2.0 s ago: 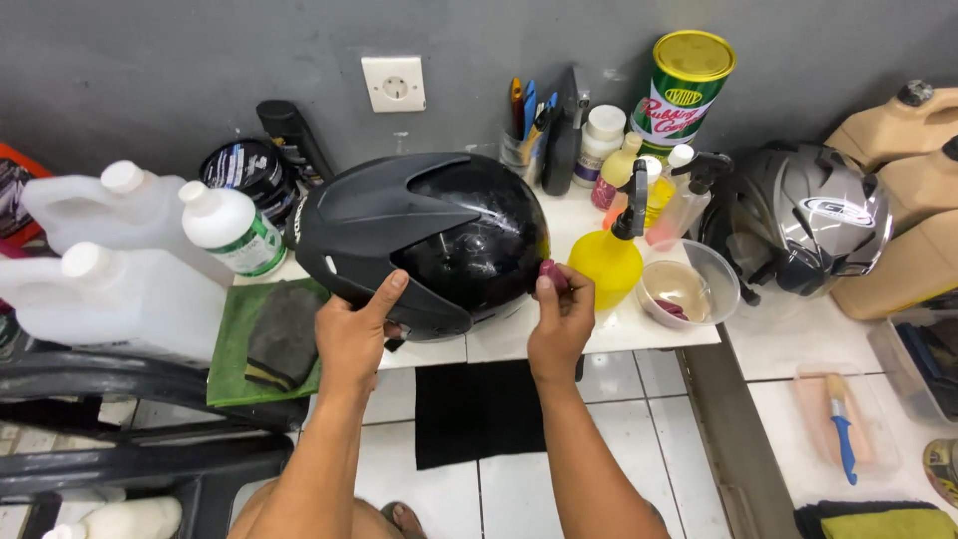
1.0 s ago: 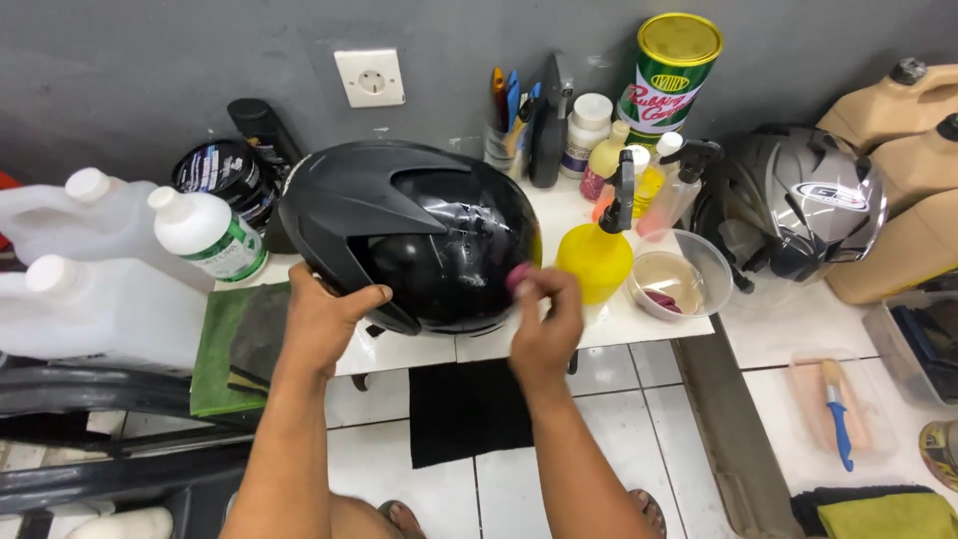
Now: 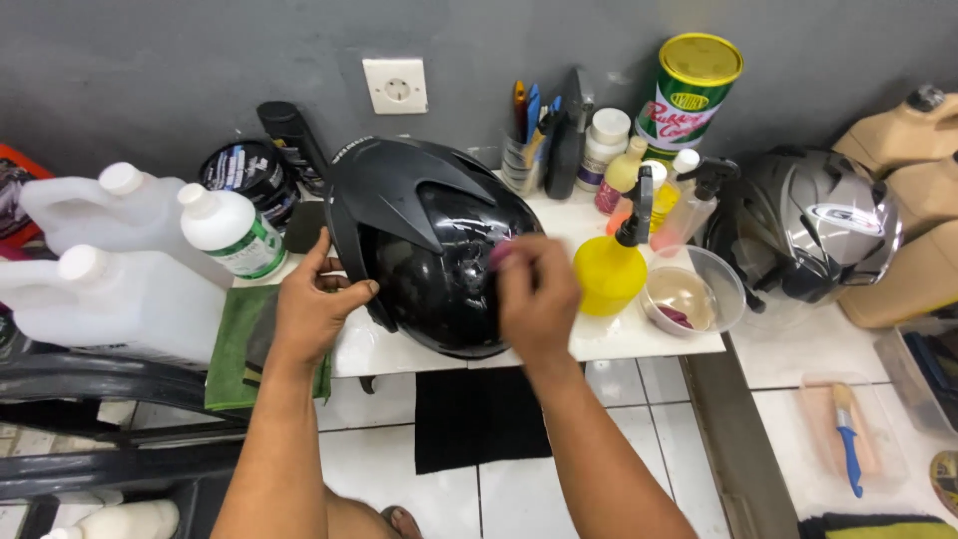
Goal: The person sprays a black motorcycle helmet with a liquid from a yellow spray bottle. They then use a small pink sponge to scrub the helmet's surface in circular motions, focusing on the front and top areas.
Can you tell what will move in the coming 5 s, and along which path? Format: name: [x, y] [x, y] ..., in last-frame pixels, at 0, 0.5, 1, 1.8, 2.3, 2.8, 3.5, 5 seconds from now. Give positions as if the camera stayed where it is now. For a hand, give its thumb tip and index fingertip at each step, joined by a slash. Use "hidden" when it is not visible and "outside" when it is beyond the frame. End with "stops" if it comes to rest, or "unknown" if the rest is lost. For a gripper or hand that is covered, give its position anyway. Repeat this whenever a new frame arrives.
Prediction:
black motorcycle helmet: [434, 244] [435, 242] [432, 246] [440, 243] [436, 239] [431, 237] [448, 241] [457, 236]
small pink sponge: [501, 253] [504, 235] [445, 215] [517, 334] [507, 347] [478, 354] [494, 321] [497, 333]
left hand: [376, 289]/[325, 236] [373, 286]/[323, 234] [382, 285]/[330, 233] [375, 280]/[345, 224] [379, 283]/[340, 244] [389, 287]/[342, 246] [465, 273]/[408, 205] [471, 277]/[408, 207]
right hand: [513, 253]/[504, 255] [517, 232]/[515, 234] [449, 212]/[446, 209] [526, 346]/[525, 341] [521, 351]/[520, 348] [487, 356]/[495, 350] [497, 325]/[497, 318] [506, 342]/[503, 334]

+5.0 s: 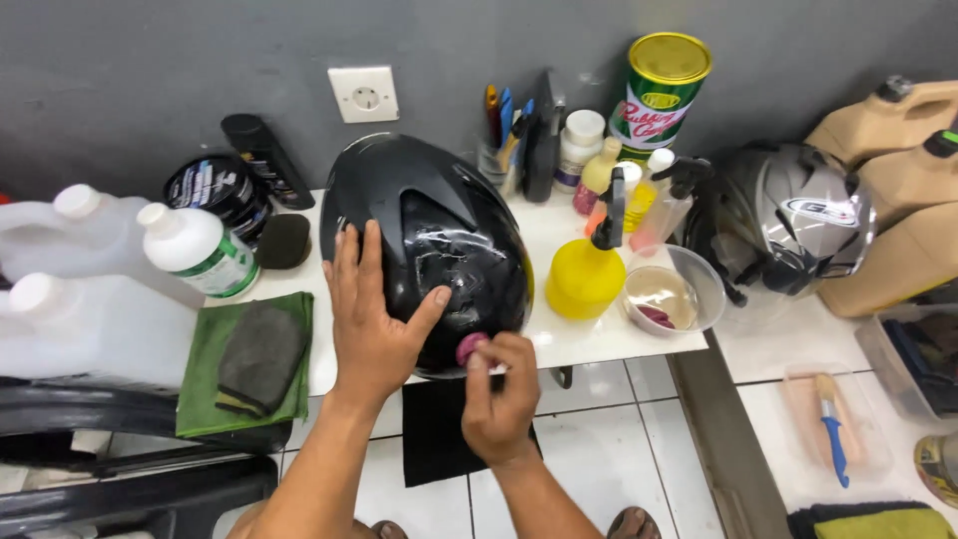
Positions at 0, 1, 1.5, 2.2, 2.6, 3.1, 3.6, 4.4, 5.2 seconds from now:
black motorcycle helmet: [427, 252] [426, 253] [419, 256] [412, 255] [418, 255] [417, 253] [420, 249] [422, 257] [399, 260]
small pink sponge: [473, 349] [511, 300] [475, 288] [482, 265] [438, 283] [425, 300] [469, 308] [557, 245] [381, 317]
left hand: [443, 293]/[374, 224] [444, 289]/[372, 221] [419, 286]/[360, 233] [402, 285]/[359, 236] [399, 286]/[366, 238] [397, 284]/[364, 236] [399, 281]/[364, 234] [405, 291]/[363, 243] [439, 340]/[325, 256]
right hand: [483, 358]/[480, 349] [524, 305]/[522, 306] [476, 291]/[471, 299] [499, 258]/[491, 266] [451, 272]/[440, 294] [424, 298]/[419, 308] [478, 312]/[473, 316] [565, 242]/[563, 235] [383, 313]/[377, 308]

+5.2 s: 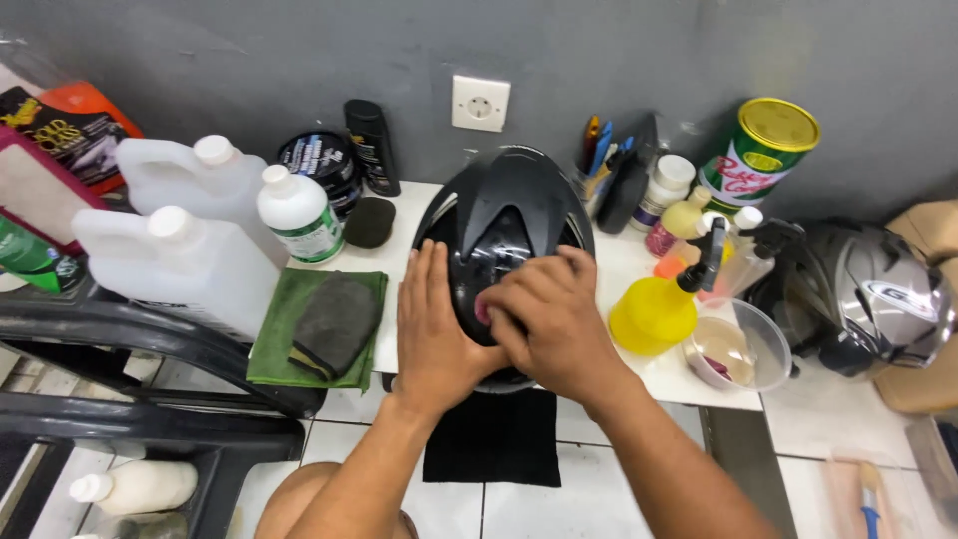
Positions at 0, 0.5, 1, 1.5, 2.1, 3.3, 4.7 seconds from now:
black motorcycle helmet: [504, 262] [490, 264] [504, 264] [507, 264] [513, 258] [525, 253] [521, 252]
small pink sponge: [485, 310] [482, 242] [558, 273] [560, 271] [542, 333] [585, 309] [527, 346]
left hand: [524, 344]/[439, 244] [530, 355]/[437, 247] [535, 354]/[440, 245] [537, 356]/[439, 244] [513, 308]/[449, 245] [510, 194]/[503, 169] [507, 194]/[501, 171]
right hand: [487, 307]/[483, 301] [488, 242]/[483, 240] [574, 268]/[570, 269] [575, 262]/[570, 263] [566, 324]/[552, 333] [597, 308]/[588, 307] [540, 347]/[538, 360]

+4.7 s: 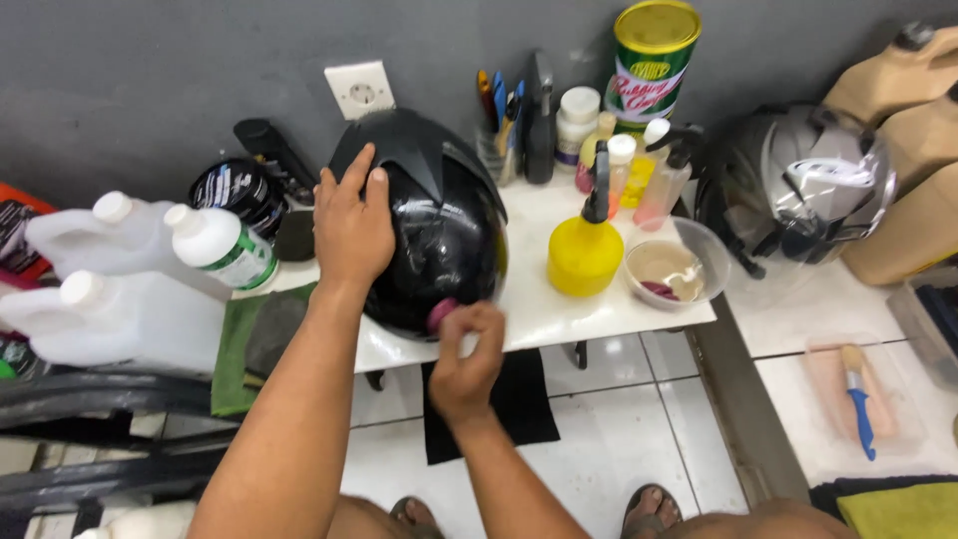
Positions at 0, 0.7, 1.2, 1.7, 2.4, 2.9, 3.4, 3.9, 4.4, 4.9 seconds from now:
black motorcycle helmet: [415, 225] [414, 223] [416, 250] [403, 247] [395, 246] [390, 245] [391, 242] [387, 237] stops
small pink sponge: [442, 314] [475, 213] [468, 274] [442, 296] [471, 219] [483, 208] [493, 242] [460, 263] [432, 269] [459, 319]
left hand: [375, 171]/[372, 150] [374, 171]/[367, 147] [366, 209]/[351, 177] [338, 214]/[321, 223] [383, 277]/[360, 273] [385, 271]/[359, 267] [386, 269]/[352, 264] [364, 269]/[342, 258] [342, 257]/[324, 243] [350, 262]/[322, 242]
right hand: [455, 312]/[456, 326] [485, 211]/[493, 223] [477, 268]/[483, 280] [440, 298]/[449, 302] [476, 218]/[486, 220] [487, 209]/[492, 211] [504, 243]/[508, 250] [462, 264]/[468, 270] [437, 267]/[444, 275] [469, 319]/[472, 319]

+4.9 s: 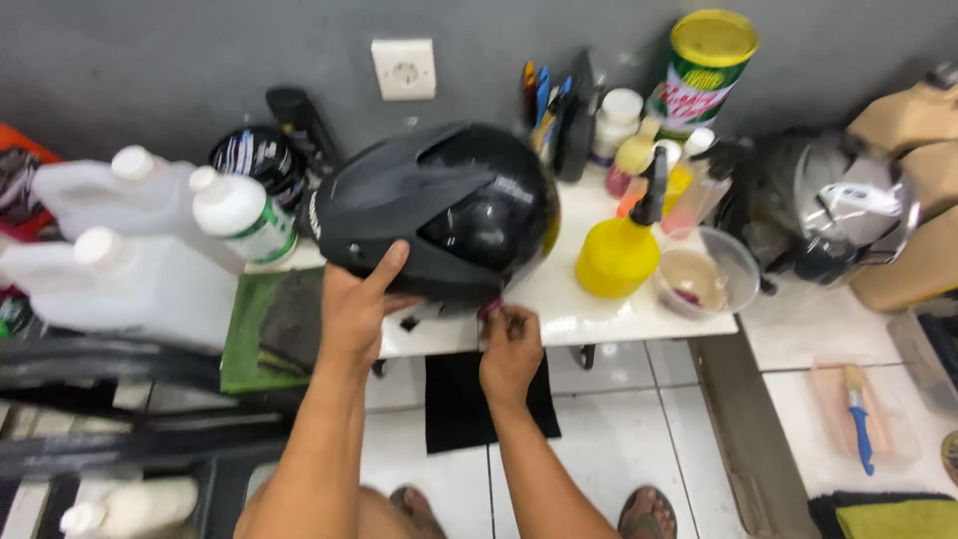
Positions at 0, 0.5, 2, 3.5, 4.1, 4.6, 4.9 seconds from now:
black motorcycle helmet: [434, 217] [438, 212] [441, 242] [450, 240] [449, 236] stops
small pink sponge: [489, 311] [437, 347] [541, 227] [548, 246] [526, 325] [546, 305] [509, 325]
left hand: [405, 243]/[368, 219] [407, 239]/[370, 216] [383, 257]/[316, 205] [477, 266]/[392, 193] [474, 264]/[371, 204] [470, 238]/[405, 164] [442, 213]/[443, 185]
right hand: [501, 313]/[503, 313] [443, 350]/[446, 345] [553, 228]/[553, 231] [560, 247]/[559, 247] [542, 329]/[531, 325] [550, 308]/[555, 300] [524, 337]/[517, 339]

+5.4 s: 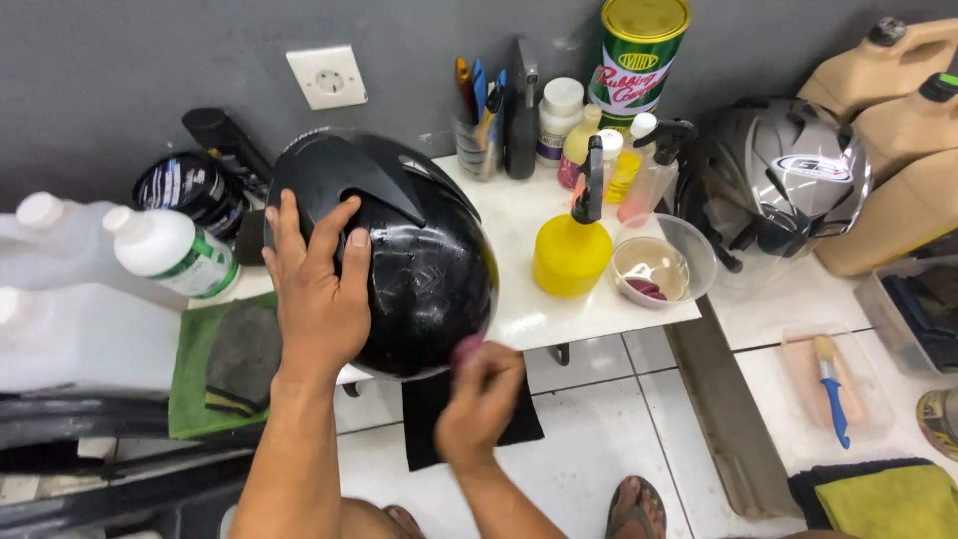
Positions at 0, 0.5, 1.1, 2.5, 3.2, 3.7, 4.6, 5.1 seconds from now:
black motorcycle helmet: [383, 252] [381, 253] [380, 253] [368, 265] [372, 266] [374, 263] [374, 261] [381, 259]
small pink sponge: [467, 350] [438, 378] [513, 292] [352, 234] [439, 275] [422, 294] [448, 285] [486, 250]
left hand: [360, 236]/[361, 205] [362, 236]/[362, 202] [363, 236]/[358, 205] [335, 252]/[314, 197] [348, 257]/[315, 198] stops
right hand: [479, 358]/[477, 358] [444, 381]/[449, 379] [506, 293]/[505, 282] [355, 228]/[357, 221] [454, 266]/[435, 260] [434, 288]/[428, 294] [437, 286]/[453, 293] [494, 239]/[488, 249]

